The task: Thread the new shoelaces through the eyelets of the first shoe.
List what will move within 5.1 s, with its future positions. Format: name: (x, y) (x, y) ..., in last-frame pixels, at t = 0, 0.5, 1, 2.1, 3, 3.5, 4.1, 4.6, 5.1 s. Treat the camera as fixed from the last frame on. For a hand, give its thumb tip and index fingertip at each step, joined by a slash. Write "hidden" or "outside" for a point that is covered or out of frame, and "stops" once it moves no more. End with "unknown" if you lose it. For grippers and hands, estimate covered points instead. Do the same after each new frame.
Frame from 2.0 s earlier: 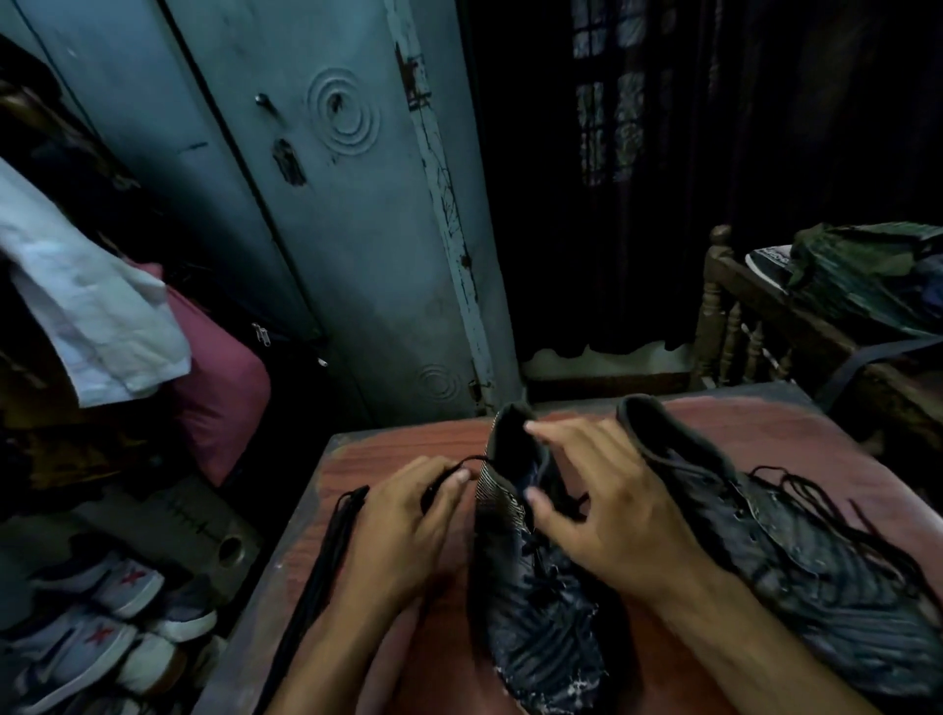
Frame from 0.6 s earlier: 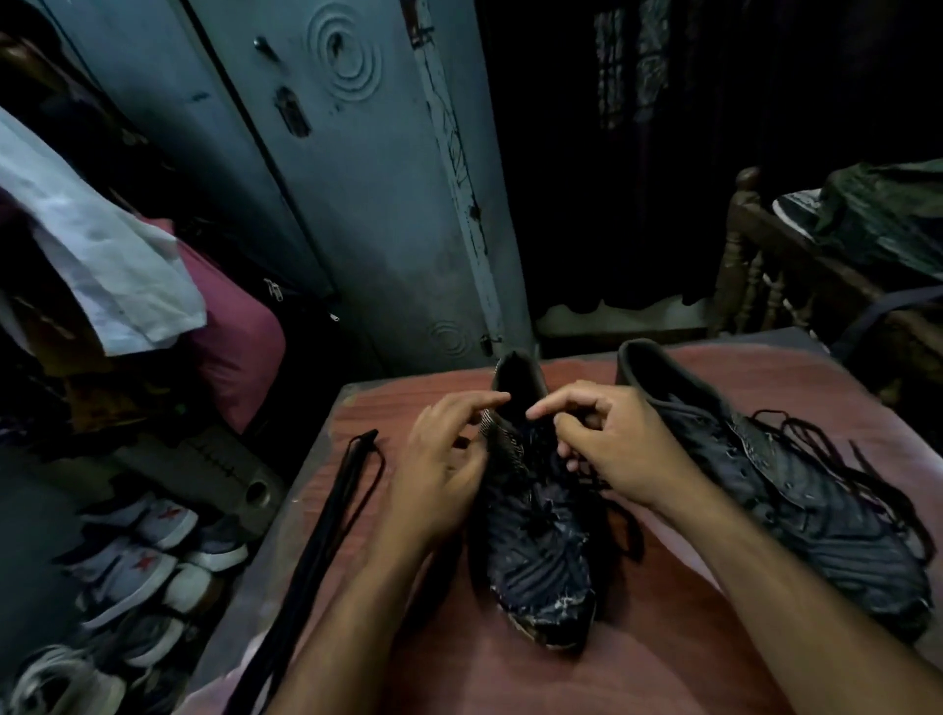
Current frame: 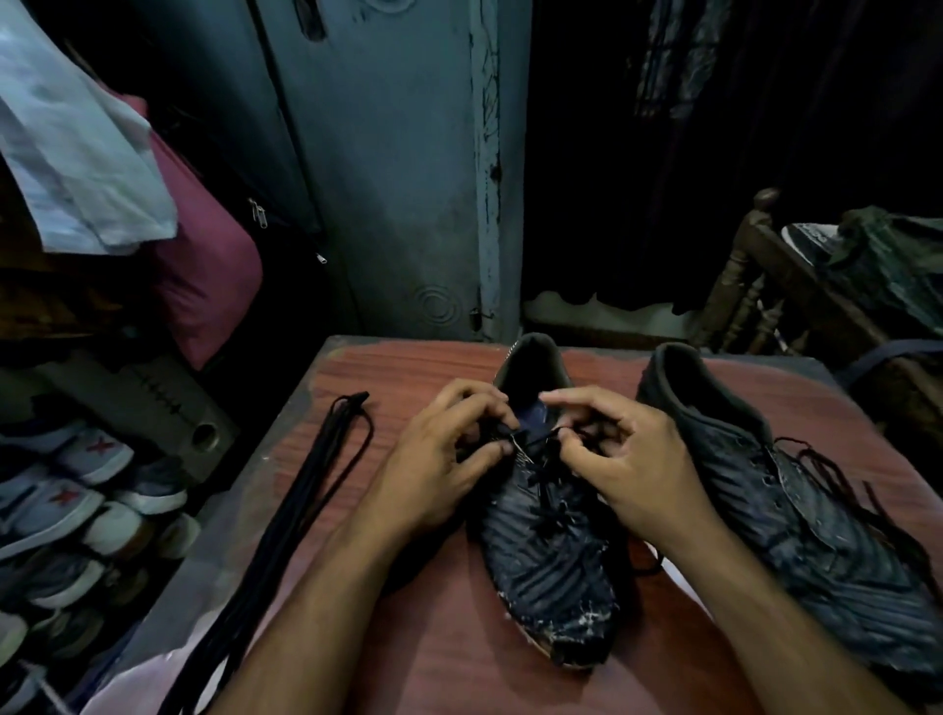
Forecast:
worn black shoe with frayed toe: (545, 516) (556, 515) (567, 516) (566, 507) (570, 527) (572, 499) (567, 489) (569, 471) (563, 489)
black shoelace in shoe: (539, 460) (549, 470) (554, 471) (565, 446) (535, 438) (503, 425) (498, 488) (484, 412) (557, 455)
left hand: (506, 442)/(511, 428) (519, 449)/(514, 431) (527, 446)/(527, 421) (503, 411)/(485, 425) (522, 433)/(532, 419) unknown
right hand: (559, 435)/(544, 417) (535, 443)/(531, 444) (544, 446)/(538, 448) (610, 389)/(601, 373) (521, 455)/(513, 447) (510, 465)/(541, 450) (523, 451)/(528, 455) (490, 513)/(505, 511) (567, 439)/(581, 430)

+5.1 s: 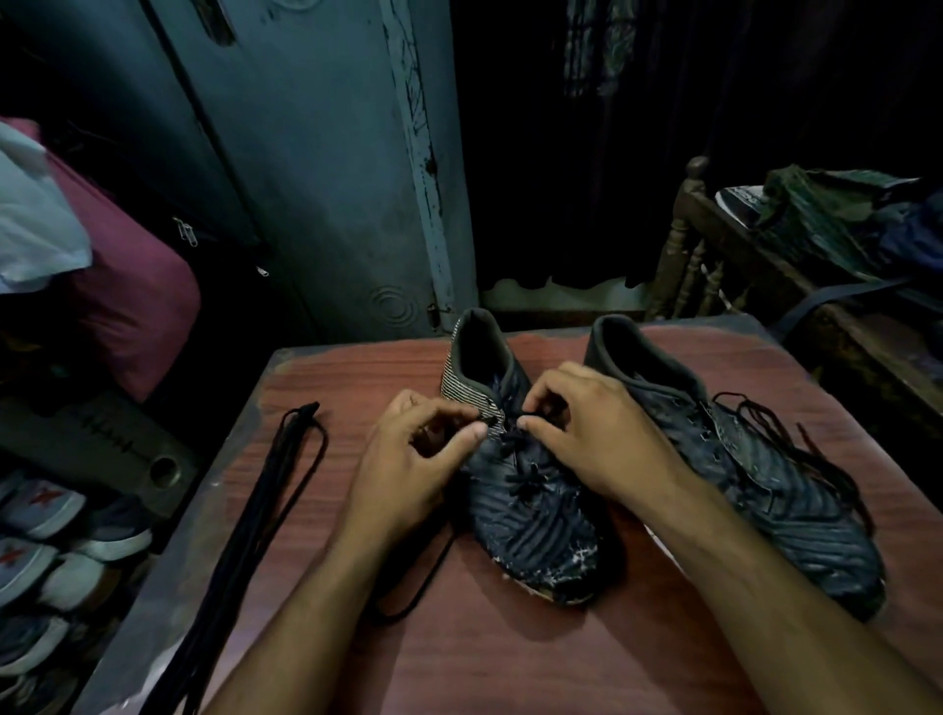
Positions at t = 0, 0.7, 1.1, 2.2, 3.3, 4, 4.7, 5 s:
worn black shoe with frayed toe: (519, 472) (492, 466) (492, 464) (521, 481) (510, 475) (493, 475) (499, 477) (501, 479)
black shoelace in shoe: (508, 439) (493, 431) (491, 429) (495, 395) (569, 407) (545, 418) (536, 427) (535, 427)
left hand: (474, 424)/(478, 420) (440, 408)/(443, 417) (436, 407)/(439, 416) (519, 327)/(569, 350) (455, 404)/(474, 383) (467, 391)/(495, 376) (492, 403)/(496, 383) (494, 402)/(495, 386)
right hand: (517, 422)/(529, 411) (533, 391)/(538, 400) (535, 383)/(538, 412) (472, 465)/(474, 458) (582, 338)/(546, 335) (529, 372)/(518, 359) (518, 396)/(523, 393) (517, 394)/(522, 392)

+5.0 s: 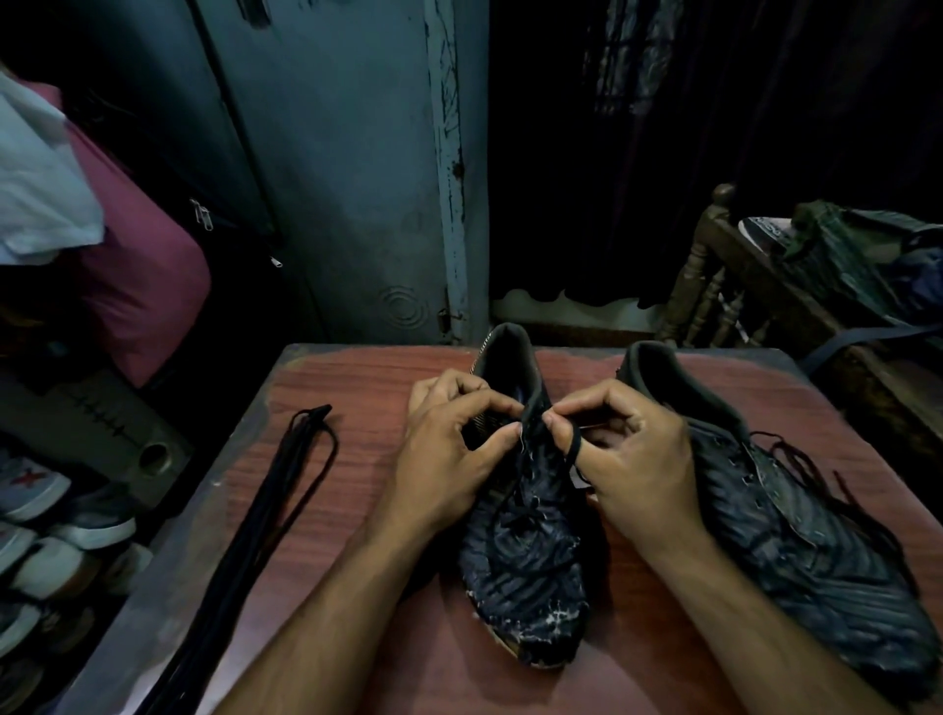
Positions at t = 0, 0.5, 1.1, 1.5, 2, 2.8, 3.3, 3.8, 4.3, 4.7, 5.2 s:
worn black shoe with frayed toe: (523, 509) (528, 512) (522, 507) (525, 505) (524, 501) (525, 501) (532, 506) (543, 515) (554, 522) stops
black shoelace in shoe: (566, 457) (557, 450) (517, 427) (514, 431) (526, 438) (501, 430) (526, 444) (533, 467) (535, 477) (532, 483) (530, 476)
left hand: (519, 424)/(522, 407) (522, 429)/(526, 416) (439, 368)/(444, 377) (458, 369)/(465, 367) (469, 395)/(482, 396) (423, 373)/(434, 367) (513, 442)/(522, 411) (493, 410)/(505, 413) (490, 428)/(507, 429) (506, 447)/(522, 418) (515, 445)/(513, 424)
right hand: (547, 419)/(555, 418) (537, 424)/(547, 422) (527, 433)/(540, 416) (532, 436)/(537, 420) (543, 412)/(539, 407) (531, 431)/(533, 429) (539, 418)/(530, 395) (550, 432)/(542, 430) (547, 447)/(542, 444) (541, 447)/(528, 442) (543, 449)/(535, 446)

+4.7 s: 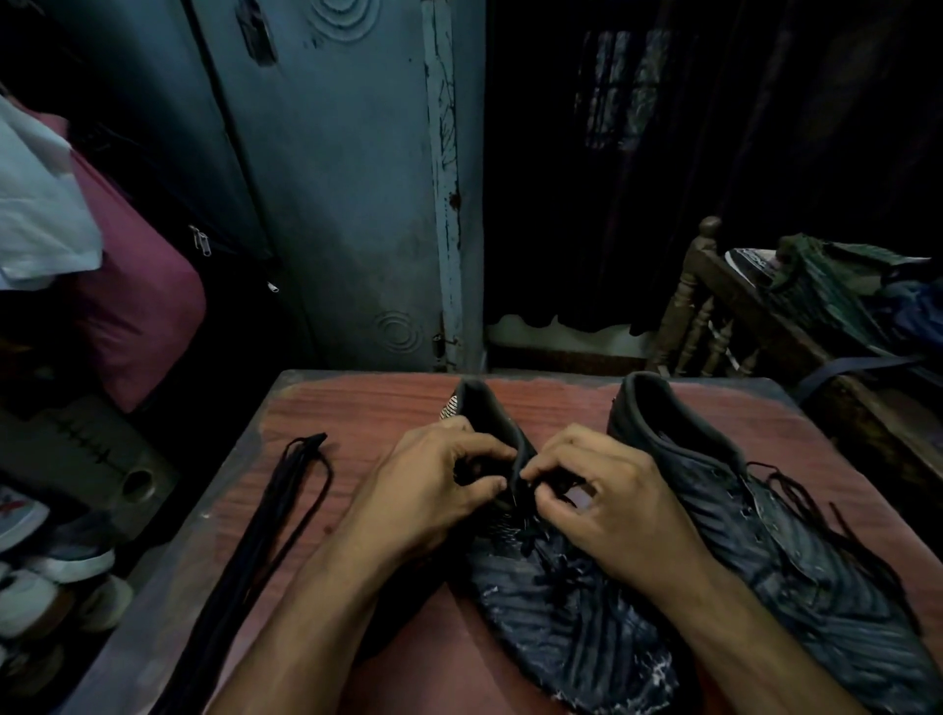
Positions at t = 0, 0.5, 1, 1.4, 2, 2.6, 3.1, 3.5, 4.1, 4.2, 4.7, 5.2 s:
worn black shoe with frayed toe: (554, 563) (552, 560) (543, 565) (536, 560) (516, 556) (502, 557) (499, 557) (511, 530) (514, 516) (515, 513) (548, 565) (543, 556)
black shoelace in shoe: (530, 516) (528, 508) (531, 502) (528, 507) (521, 492) (517, 483) (515, 482) (518, 473) (530, 479) (535, 487) (592, 551) (514, 494)
left hand: (504, 478)/(519, 448) (513, 476)/(511, 455) (479, 458)/(509, 465) (491, 452)/(516, 445) (507, 482)/(506, 452) (499, 484)/(508, 450) (477, 474)/(489, 448) (472, 456)/(494, 425) (471, 451)/(484, 416) (471, 453)/(483, 408) (511, 566)/(544, 457) (532, 520)/(547, 485)
right hand: (539, 479)/(527, 474) (541, 480)/(533, 478) (536, 474)/(512, 442) (531, 485)/(522, 449) (538, 480)/(555, 456) (543, 471)/(534, 452) (537, 482)/(547, 456) (549, 465)/(545, 434) (556, 478)/(567, 496) (548, 476)/(560, 506) (573, 460)/(546, 487) (554, 472)/(550, 474)

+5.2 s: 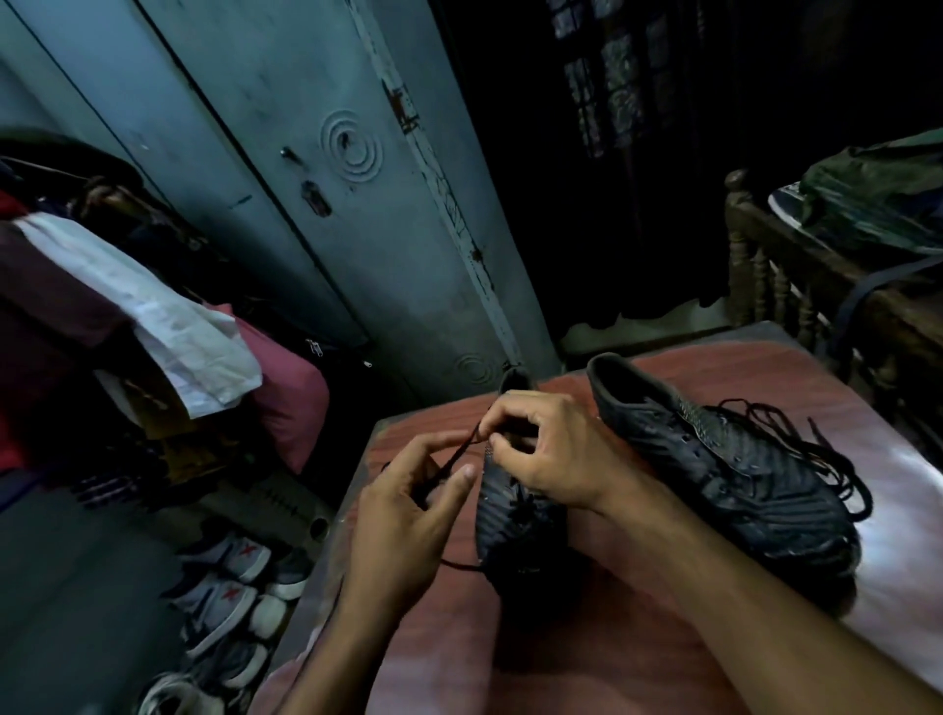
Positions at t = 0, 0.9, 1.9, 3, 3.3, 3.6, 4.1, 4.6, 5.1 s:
worn black shoe with frayed toe: (522, 494) (522, 494) (514, 503) (520, 501) (515, 509) (515, 515) (522, 511) stops
black shoelace in shoe: (460, 451) (499, 430) (473, 465) (484, 469) (489, 471) (496, 476) (506, 469) (517, 440) (542, 423)
left hand: (471, 463)/(473, 441) (440, 478)/(444, 487) (482, 445)/(471, 427) (495, 449)/(479, 426) (502, 453)/(486, 428) (502, 461)/(498, 419) (503, 460)/(502, 431) (496, 466)/(506, 436) (503, 466)/(510, 436)
right hand: (492, 436)/(484, 436) (570, 387)/(581, 390) (513, 440)/(506, 423) (523, 431)/(508, 428) (513, 437)/(507, 433) (510, 451)/(507, 440) (511, 451)/(519, 454) (527, 416)/(530, 425) (595, 366)/(577, 376)

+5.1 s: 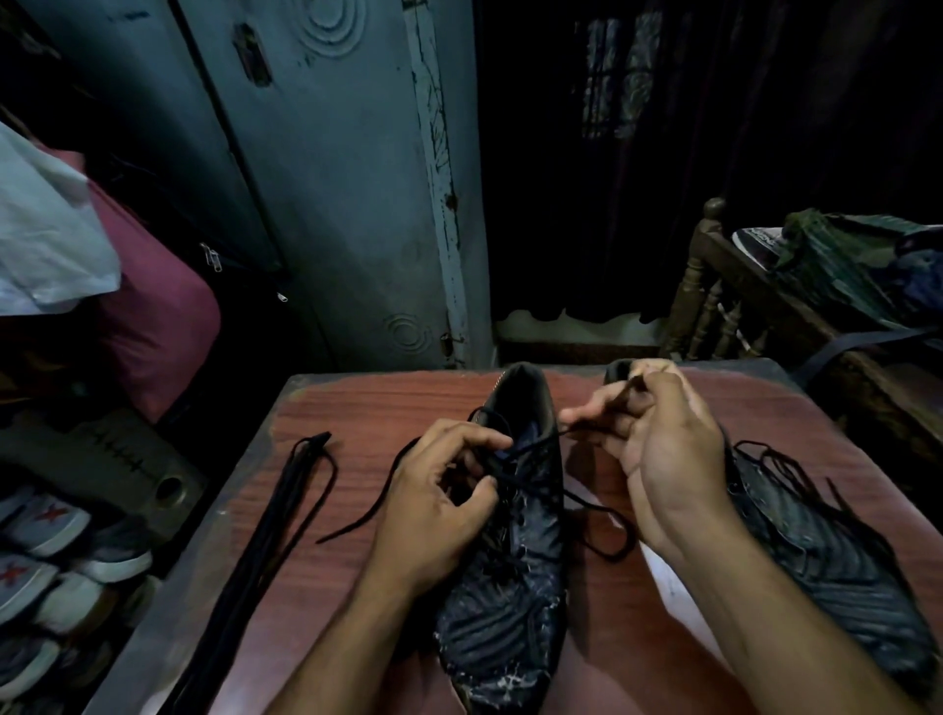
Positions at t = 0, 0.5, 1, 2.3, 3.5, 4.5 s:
black shoelace in shoe: (557, 435) (528, 458) (566, 418) (569, 451) (522, 476) (518, 493)
left hand: (488, 481)/(509, 444) (489, 484)/(514, 449) (488, 487)/(499, 473) (489, 466)/(488, 466) (503, 477)/(524, 460) (503, 468)/(511, 430)
right hand: (643, 376)/(626, 385) (543, 432)/(567, 450) (631, 350)/(629, 386) (589, 377)/(626, 371) (545, 431)/(530, 429) (555, 439)/(526, 457)

